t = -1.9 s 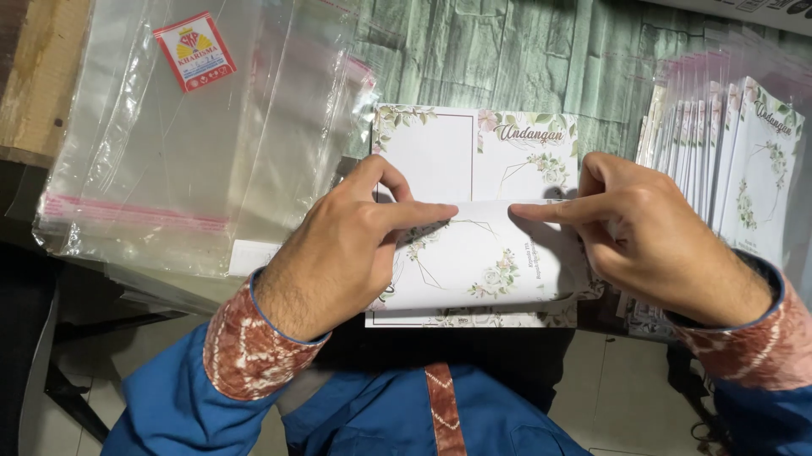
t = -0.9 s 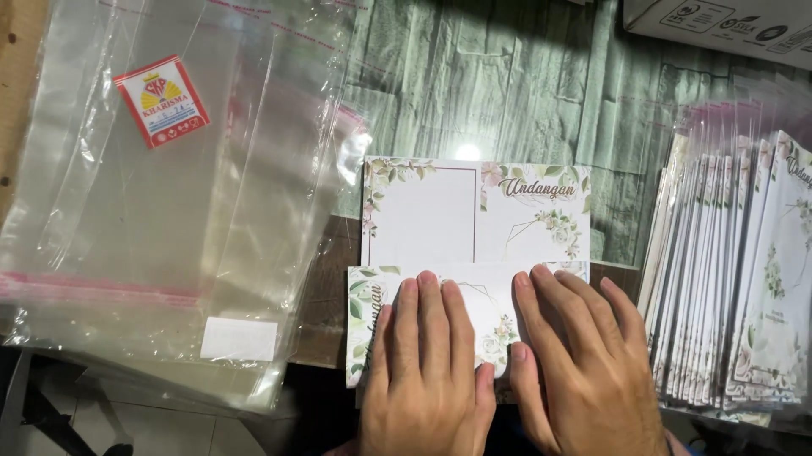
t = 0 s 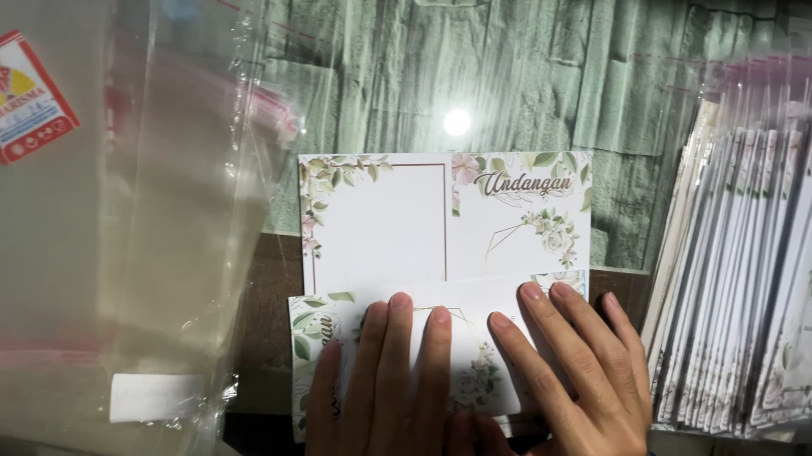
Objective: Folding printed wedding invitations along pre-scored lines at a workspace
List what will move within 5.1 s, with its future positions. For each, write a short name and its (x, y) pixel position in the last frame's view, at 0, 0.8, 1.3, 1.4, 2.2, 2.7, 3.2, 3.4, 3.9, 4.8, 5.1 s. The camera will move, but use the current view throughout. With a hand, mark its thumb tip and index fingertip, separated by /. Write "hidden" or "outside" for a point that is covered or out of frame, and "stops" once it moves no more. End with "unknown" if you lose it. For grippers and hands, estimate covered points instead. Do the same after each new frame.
left hand: (474, 406)/(444, 314) (483, 411)/(447, 308) (485, 413)/(447, 310) (490, 416)/(455, 317) (434, 411)/(434, 353) (428, 403)/(434, 354) (443, 434)/(439, 350) (447, 421)/(444, 347) (467, 417)/(459, 341) (490, 411)/(457, 342) (486, 404)/(455, 341)
right hand: (475, 411)/(495, 317) (485, 401)/(501, 315) (484, 403)/(500, 312) (488, 404)/(500, 312) (483, 407)/(498, 321) (481, 409)/(495, 323) (472, 414)/(490, 322) (477, 413)/(492, 323) (471, 423)/(495, 320) (506, 404)/(526, 319) (506, 399)/(526, 317)

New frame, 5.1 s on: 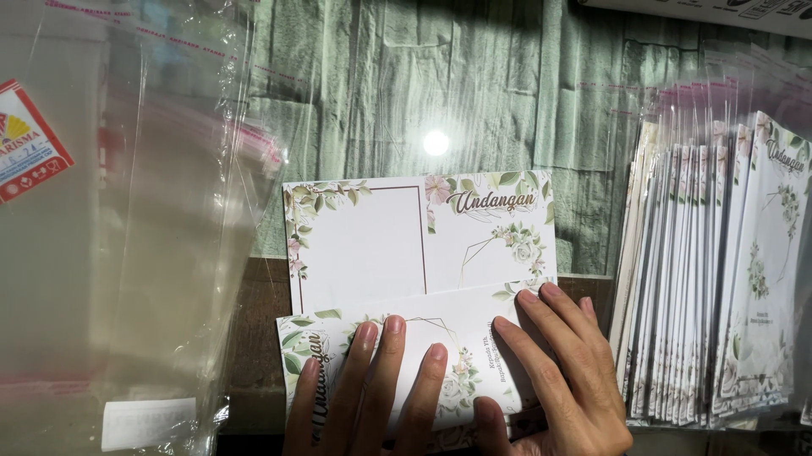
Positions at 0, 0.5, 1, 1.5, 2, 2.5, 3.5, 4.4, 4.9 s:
left hand: (467, 407)/(436, 350) (462, 404)/(436, 351) (428, 408)/(425, 356) (418, 388)/(417, 361) (419, 386)/(420, 358) (421, 387)/(422, 358) (472, 432)/(437, 337) (486, 405)/(440, 335) (492, 399)/(436, 334)

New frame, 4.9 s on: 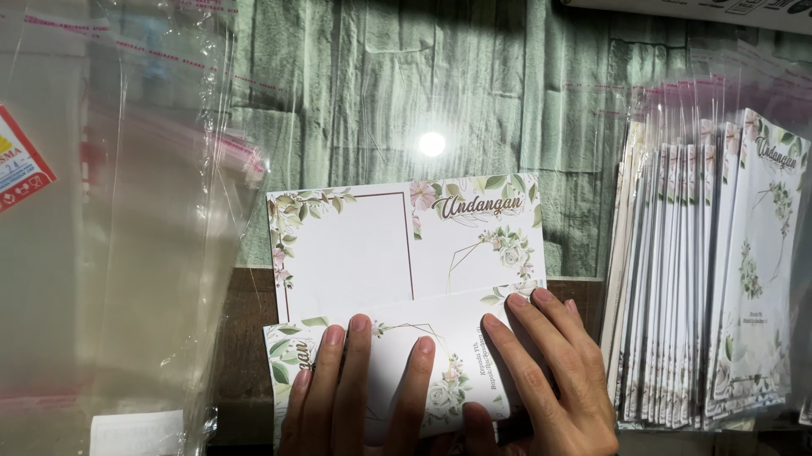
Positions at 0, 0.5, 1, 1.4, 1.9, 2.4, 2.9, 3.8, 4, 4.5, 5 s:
folded floral wedding invitation: (411, 367) (412, 366) (412, 366) (413, 366) (410, 373) (413, 369) (418, 368) (411, 388) (411, 389) (410, 376) (411, 375)
left hand: (481, 408)/(423, 344) (477, 411)/(423, 343) (475, 408)/(424, 343) (474, 408)/(423, 344) (439, 438)/(416, 344) (437, 419)/(402, 350) (452, 432)/(411, 349) (412, 453)/(417, 376) outside/(408, 399) (380, 453)/(371, 387) (404, 446)/(374, 353)
right hand: (474, 406)/(487, 321) (476, 407)/(489, 321) (475, 408)/(487, 319) (476, 409)/(488, 320) (472, 400)/(488, 322) (473, 385)/(488, 323) (468, 394)/(485, 328) (441, 420)/(469, 342) (440, 416)/(468, 343) (440, 404)/(472, 336) (439, 411)/(456, 315)

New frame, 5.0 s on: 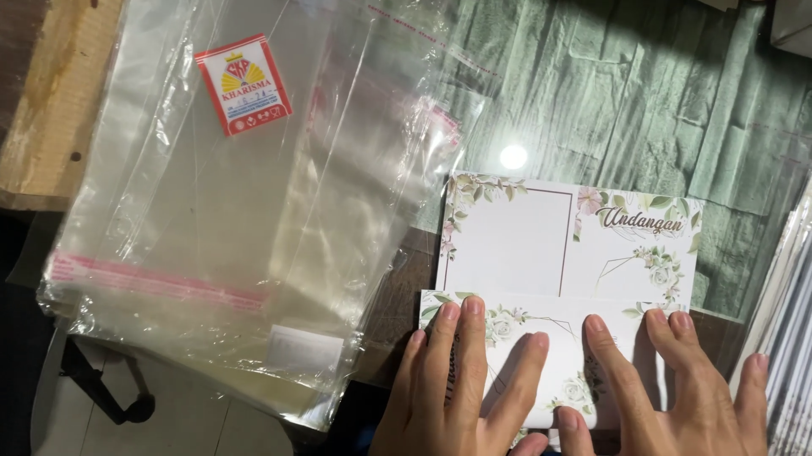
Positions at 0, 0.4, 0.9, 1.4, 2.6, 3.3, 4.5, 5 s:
folded floral wedding invitation: (552, 364) (554, 365) (569, 395) (566, 393) (560, 378) (560, 371) (561, 377) (560, 379)
left hand: (558, 425)/(530, 334) (555, 415)/(535, 335) (562, 426)/(577, 368) (567, 426)/(558, 381) (556, 427)/(565, 356) (549, 412)/(564, 351) (554, 443)/(565, 355) outside/(570, 367)
right hand: (559, 405)/(598, 320) (558, 397)/(599, 329) (563, 426)/(607, 351) (583, 432)/(613, 381) (570, 415)/(608, 372) (557, 401)/(600, 359) (568, 431)/(607, 380) (581, 436)/(610, 396)

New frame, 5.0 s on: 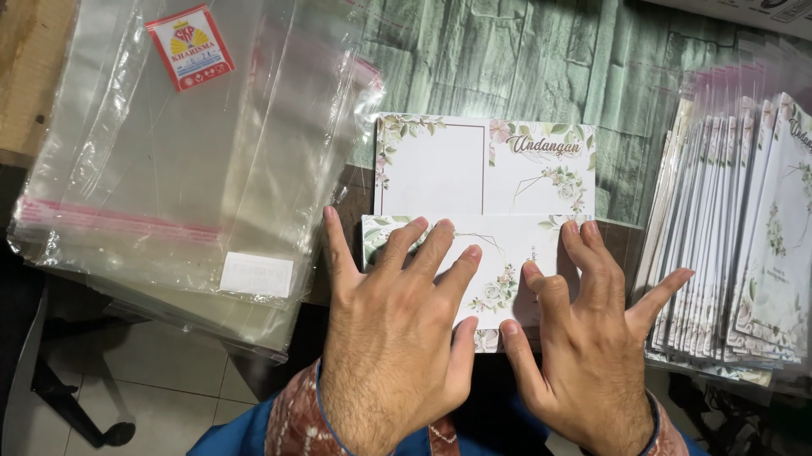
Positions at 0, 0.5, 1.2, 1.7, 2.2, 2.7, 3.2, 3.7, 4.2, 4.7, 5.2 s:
left hand: (482, 332)/(476, 252) (484, 329)/(474, 256) (451, 332)/(474, 256) (455, 327)/(463, 266) (453, 308)/(456, 276) (450, 334)/(464, 259) (396, 338)/(454, 278) (404, 357)/(441, 289) (334, 317)/(446, 283) (424, 315)/(452, 280) (472, 363)/(455, 302)
right hand: (500, 322)/(524, 288) (493, 319)/(522, 286) (548, 321)/(547, 309) (603, 321)/(556, 275) (524, 321)/(544, 255) (574, 333)/(539, 245) (589, 331)/(542, 244) (579, 335)/(544, 242) (522, 329)/(555, 258) (540, 283)/(546, 242) (501, 342)/(491, 318)

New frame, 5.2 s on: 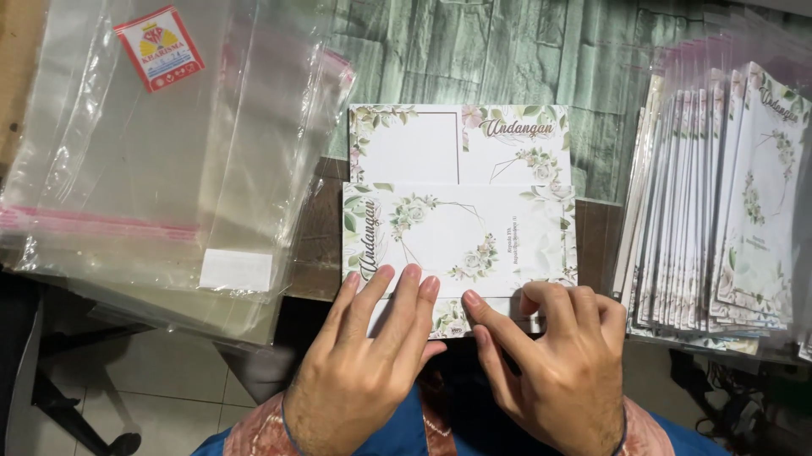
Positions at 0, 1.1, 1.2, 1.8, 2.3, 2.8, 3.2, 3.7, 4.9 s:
folded floral wedding invitation: (459, 241) (461, 256) (462, 253) (462, 255) (460, 259) (457, 269) (423, 371) (456, 354) (467, 422)
left hand: (452, 341)/(433, 282) (502, 366)/(514, 274) (501, 364)/(514, 275) (499, 351)/(498, 298) (390, 339)/(399, 323) (356, 349)/(370, 338) outside outside/(388, 409) outside
right hand: (481, 319)/(469, 296) (537, 289)/(543, 223) (538, 279)/(542, 229) (519, 334)/(520, 296) (545, 344)/(542, 313) (533, 327)/(537, 310) (507, 429)/(493, 404) (431, 423)/(441, 443) outside

